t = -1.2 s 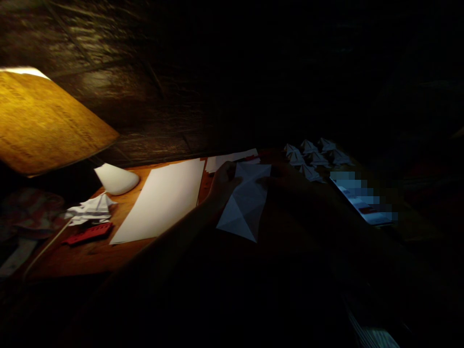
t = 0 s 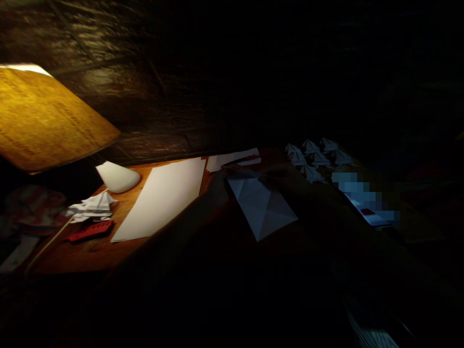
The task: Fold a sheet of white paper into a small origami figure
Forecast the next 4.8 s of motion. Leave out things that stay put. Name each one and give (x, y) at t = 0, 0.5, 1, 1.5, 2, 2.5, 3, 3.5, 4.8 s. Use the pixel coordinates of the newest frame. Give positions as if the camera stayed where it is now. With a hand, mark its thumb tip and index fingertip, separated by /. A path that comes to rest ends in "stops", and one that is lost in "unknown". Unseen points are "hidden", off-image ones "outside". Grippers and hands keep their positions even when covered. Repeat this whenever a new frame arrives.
creased white origami paper: (261, 204) (261, 195) (260, 193) (260, 200) (266, 203) (265, 202) stops
left hand: (236, 170)/(239, 171) (242, 163)/(245, 173) (245, 176)/(242, 168) (247, 170)/(245, 177) (251, 184)/(258, 177) (250, 190)/(258, 184) (250, 192)/(257, 185) (248, 191)/(254, 181) (247, 192)/(249, 179)
right hand: (259, 180)/(256, 177) (263, 179)/(255, 172) (262, 177)/(257, 174) (259, 183)/(263, 185) (265, 185)/(259, 180) (263, 186)/(259, 182) (263, 186)/(258, 184) (264, 187)/(262, 185) (268, 184)/(275, 185)

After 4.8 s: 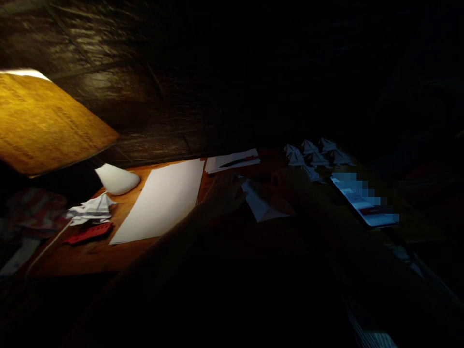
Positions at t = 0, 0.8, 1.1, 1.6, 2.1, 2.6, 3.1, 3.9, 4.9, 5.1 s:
creased white origami paper: (262, 201) (263, 200) (263, 202) (261, 195) (255, 191) (258, 195) (262, 197) (259, 167) (252, 165) (253, 164)
left hand: (245, 193)/(247, 180) (246, 194)/(247, 179) (246, 193)/(247, 179) (247, 183)/(240, 166) (247, 182)/(247, 175) (249, 185)/(249, 184) (251, 188)/(252, 187) (243, 180)/(236, 165) (229, 163)/(230, 161) (227, 161)/(229, 162)
right hand: (266, 185)/(273, 186) (268, 186)/(278, 186) (262, 190)/(268, 183) (268, 177)/(265, 180) (263, 172)/(263, 173) (262, 178)/(264, 175) (261, 177)/(267, 177) (280, 160)/(291, 144) (279, 160)/(278, 155) (278, 164)/(277, 160)

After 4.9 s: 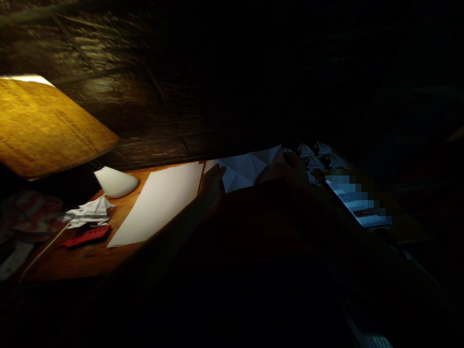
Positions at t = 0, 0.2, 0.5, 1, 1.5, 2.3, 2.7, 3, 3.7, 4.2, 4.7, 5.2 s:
creased white origami paper: (250, 168) (251, 168) (249, 171) (233, 174) (235, 180) (238, 177) stops
left hand: (228, 166)/(229, 165) (226, 164)/(228, 165) (231, 176)/(226, 167) (211, 157)/(228, 162) (234, 180)/(231, 168) (232, 175)/(232, 169) (232, 174)/(233, 169) (232, 174)/(233, 171) (232, 174)/(234, 170) (233, 175)/(234, 173) (232, 177)/(234, 172) (231, 177)/(235, 169)
right hand: (276, 164)/(275, 158) (275, 167)/(275, 164) (271, 172)/(269, 165) (254, 193)/(242, 191) (249, 158)/(251, 159) (244, 174)/(245, 173) (246, 172)/(247, 173) (247, 172)/(249, 172) (248, 174)/(249, 173) (248, 174)/(248, 173) (247, 176)/(247, 174) (250, 174)/(250, 172)

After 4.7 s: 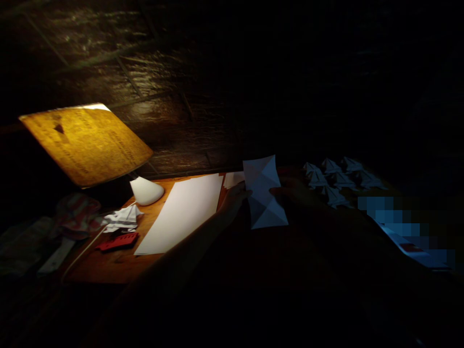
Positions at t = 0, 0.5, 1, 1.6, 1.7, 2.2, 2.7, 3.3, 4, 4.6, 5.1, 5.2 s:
creased white origami paper: (263, 192) (264, 191) (263, 190) (263, 190) (264, 190) (265, 194) (268, 202) (263, 197) (260, 194) (259, 196) (256, 193) (255, 191)
right hand: (270, 192)/(269, 189) (272, 189)/(272, 188) (275, 188)/(273, 186) (274, 187)/(273, 188) (275, 187)/(274, 188) (277, 186)/(278, 188) (280, 190)/(274, 191) (268, 196)/(268, 185) (264, 201)/(262, 189) (263, 204)/(260, 188) (262, 200)/(259, 196) (263, 199)/(260, 196)

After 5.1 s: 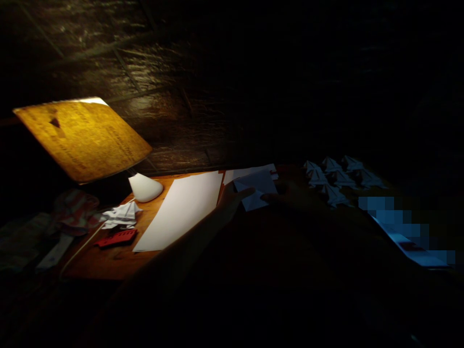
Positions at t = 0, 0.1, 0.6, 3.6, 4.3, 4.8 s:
creased white origami paper: (256, 190) (254, 189) (254, 190) (260, 214) (264, 199) (261, 196)
left hand: (257, 188)/(252, 182) (256, 187)/(251, 181) (254, 184)/(251, 183) (260, 193)/(256, 196) (264, 201)/(262, 189) (262, 197)/(258, 188)
right hand: (262, 197)/(259, 194) (262, 197)/(259, 194) (263, 198)/(259, 195) (264, 193)/(266, 199) (269, 180)/(276, 189) (271, 180)/(271, 185)

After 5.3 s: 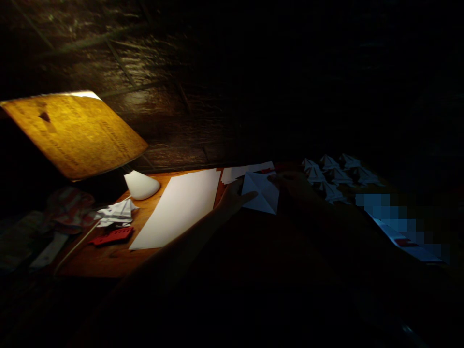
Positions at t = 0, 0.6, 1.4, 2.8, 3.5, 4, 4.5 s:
creased white origami paper: (260, 192) (257, 188) (256, 184) (252, 190) (253, 195) (258, 211) (259, 221)
left hand: (260, 194)/(255, 184) (256, 189)/(251, 181) (255, 187)/(250, 179) (239, 172)/(241, 183) (247, 178)/(246, 185) (260, 192)/(255, 195) (260, 198)/(255, 196)
right hand: (269, 177)/(271, 183) (269, 178)/(270, 184) (260, 198)/(262, 197) (260, 201)/(255, 197) (258, 206)/(258, 202) (262, 192)/(267, 197) (262, 197)/(265, 200)

